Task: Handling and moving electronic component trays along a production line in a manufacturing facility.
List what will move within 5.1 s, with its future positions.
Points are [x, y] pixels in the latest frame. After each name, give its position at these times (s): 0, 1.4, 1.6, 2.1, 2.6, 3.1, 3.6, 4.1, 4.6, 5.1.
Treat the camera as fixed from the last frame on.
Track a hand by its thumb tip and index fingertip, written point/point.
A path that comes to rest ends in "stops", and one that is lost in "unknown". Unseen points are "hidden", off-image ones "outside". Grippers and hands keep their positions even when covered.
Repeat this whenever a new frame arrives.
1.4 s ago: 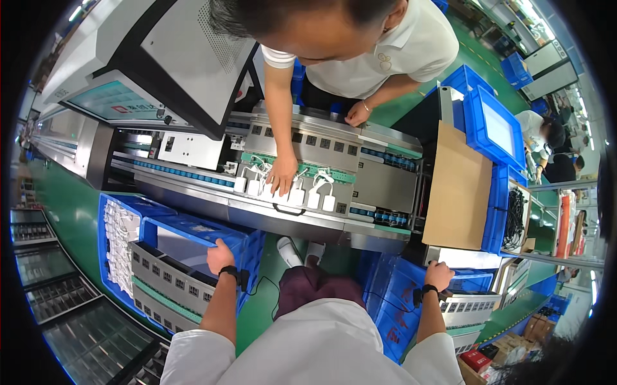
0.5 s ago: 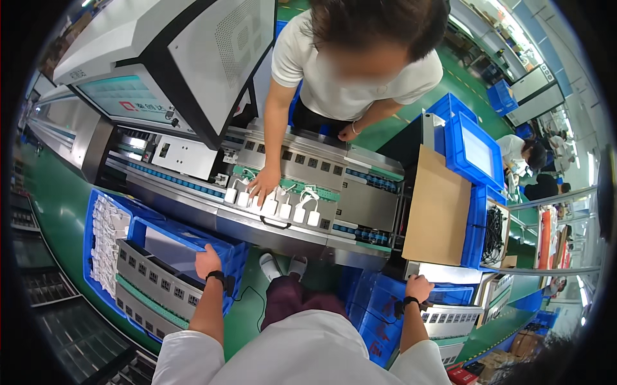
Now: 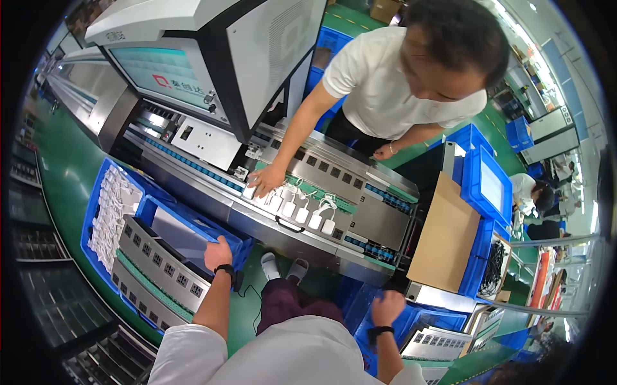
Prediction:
metal socket tray with a full row of white chargers: [307, 191] [309, 190] [311, 200] [307, 230] [306, 244] [319, 249] [297, 270] [322, 302] [293, 326] [241, 359]
left hand: [219, 237]/[216, 247] [218, 239]/[215, 249] [218, 239]/[215, 249] [218, 237]/[215, 248] [219, 235]/[216, 245] [215, 232]/[212, 232] [239, 280]/[241, 278] [248, 300]/[248, 298] [264, 361]/[268, 359] [249, 372]/[252, 369]
right hand: [381, 298]/[385, 295] [293, 234]/[293, 231] [298, 246]/[299, 245] [292, 282]/[294, 278] [284, 295]/[289, 288] [310, 257]/[319, 253] [327, 289]/[353, 284] [327, 308]/[344, 300] [307, 331]/[320, 317] [260, 361]/[269, 345]

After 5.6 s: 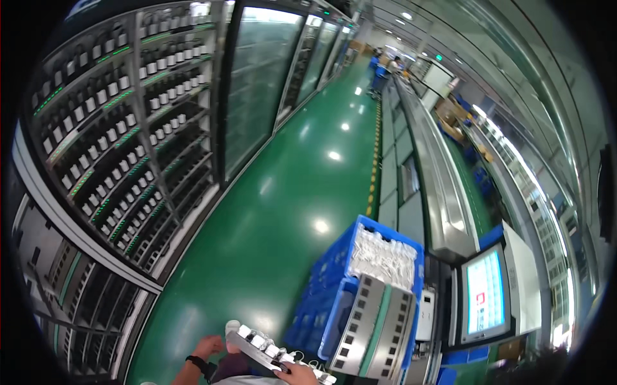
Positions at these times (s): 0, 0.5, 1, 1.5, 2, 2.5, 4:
metal socket tray with a full row of white chargers: [280, 354] [231, 294] [280, 238] [314, 191] [355, 172] [420, 157] [458, 192]
left hand: [219, 338]/[223, 342] [164, 279]/[182, 288] [203, 211]/[214, 220] [252, 178]/[259, 185] [309, 152]/[309, 161] [382, 130]/[385, 138] [433, 175]/[435, 174]
right hand: [279, 373]/[281, 370] [226, 313]/[235, 311] [262, 246]/[268, 243] [310, 190]/[314, 190] [348, 162]/[351, 166] [401, 153]/[404, 153] [432, 183]/[435, 184]

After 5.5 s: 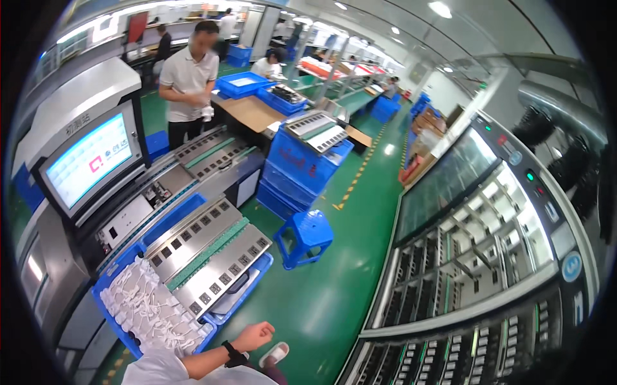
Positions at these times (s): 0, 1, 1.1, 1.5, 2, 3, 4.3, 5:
left hand: [270, 336]/[272, 332] [264, 246]/[261, 245] [265, 240]/[262, 238] [266, 238]/[261, 238] [271, 243]/[267, 243] [199, 205]/[191, 211] [190, 207]/[188, 208] [192, 204]/[192, 207]
right hand: outside [338, 273]/[339, 274] [337, 275]/[337, 277] [338, 248]/[338, 251] [310, 217]/[311, 220] [285, 193]/[285, 194] [253, 175]/[251, 174] [242, 159]/[245, 161]

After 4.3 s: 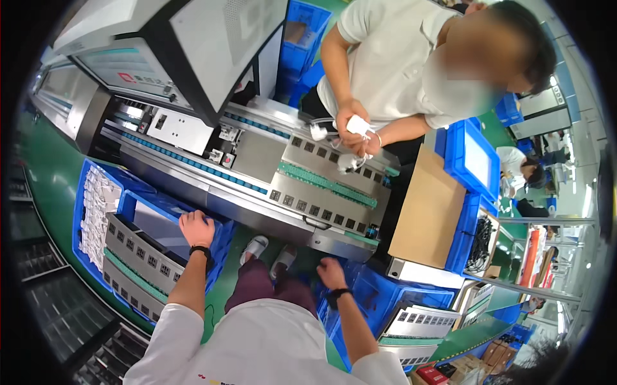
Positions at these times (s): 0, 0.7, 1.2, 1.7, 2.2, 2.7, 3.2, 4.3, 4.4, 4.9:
metal socket tray with green strip and black handle: [328, 186] [321, 184] [286, 165] stops
left hand: [205, 218]/[202, 216] [208, 219]/[204, 221] [211, 216]/[208, 219] [206, 218]/[203, 221] [202, 216]/[198, 219] [203, 215]/[200, 218] [203, 216]/[199, 219] [208, 216]/[204, 219] [207, 216]/[202, 215] [197, 219]/[188, 224]
right hand: [320, 266]/[323, 261] [356, 225]/[359, 228] [319, 216]/[327, 214] [304, 238]/[308, 235] [304, 277]/[307, 274] [387, 241]/[404, 234] [384, 248]/[403, 238] [392, 266]/[414, 256] stops

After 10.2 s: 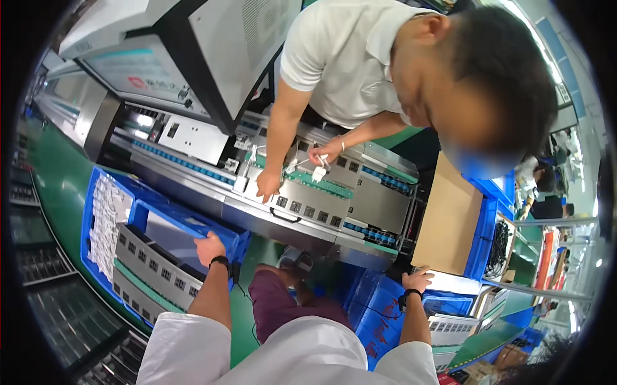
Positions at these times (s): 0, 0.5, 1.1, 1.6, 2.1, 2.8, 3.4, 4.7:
right hand: [406, 276]/[432, 267] [406, 277]/[431, 266] [406, 279]/[430, 267] [406, 277]/[430, 266] [316, 272]/[321, 257] [300, 256]/[310, 247] [298, 253]/[307, 245] [404, 330]/[431, 326]

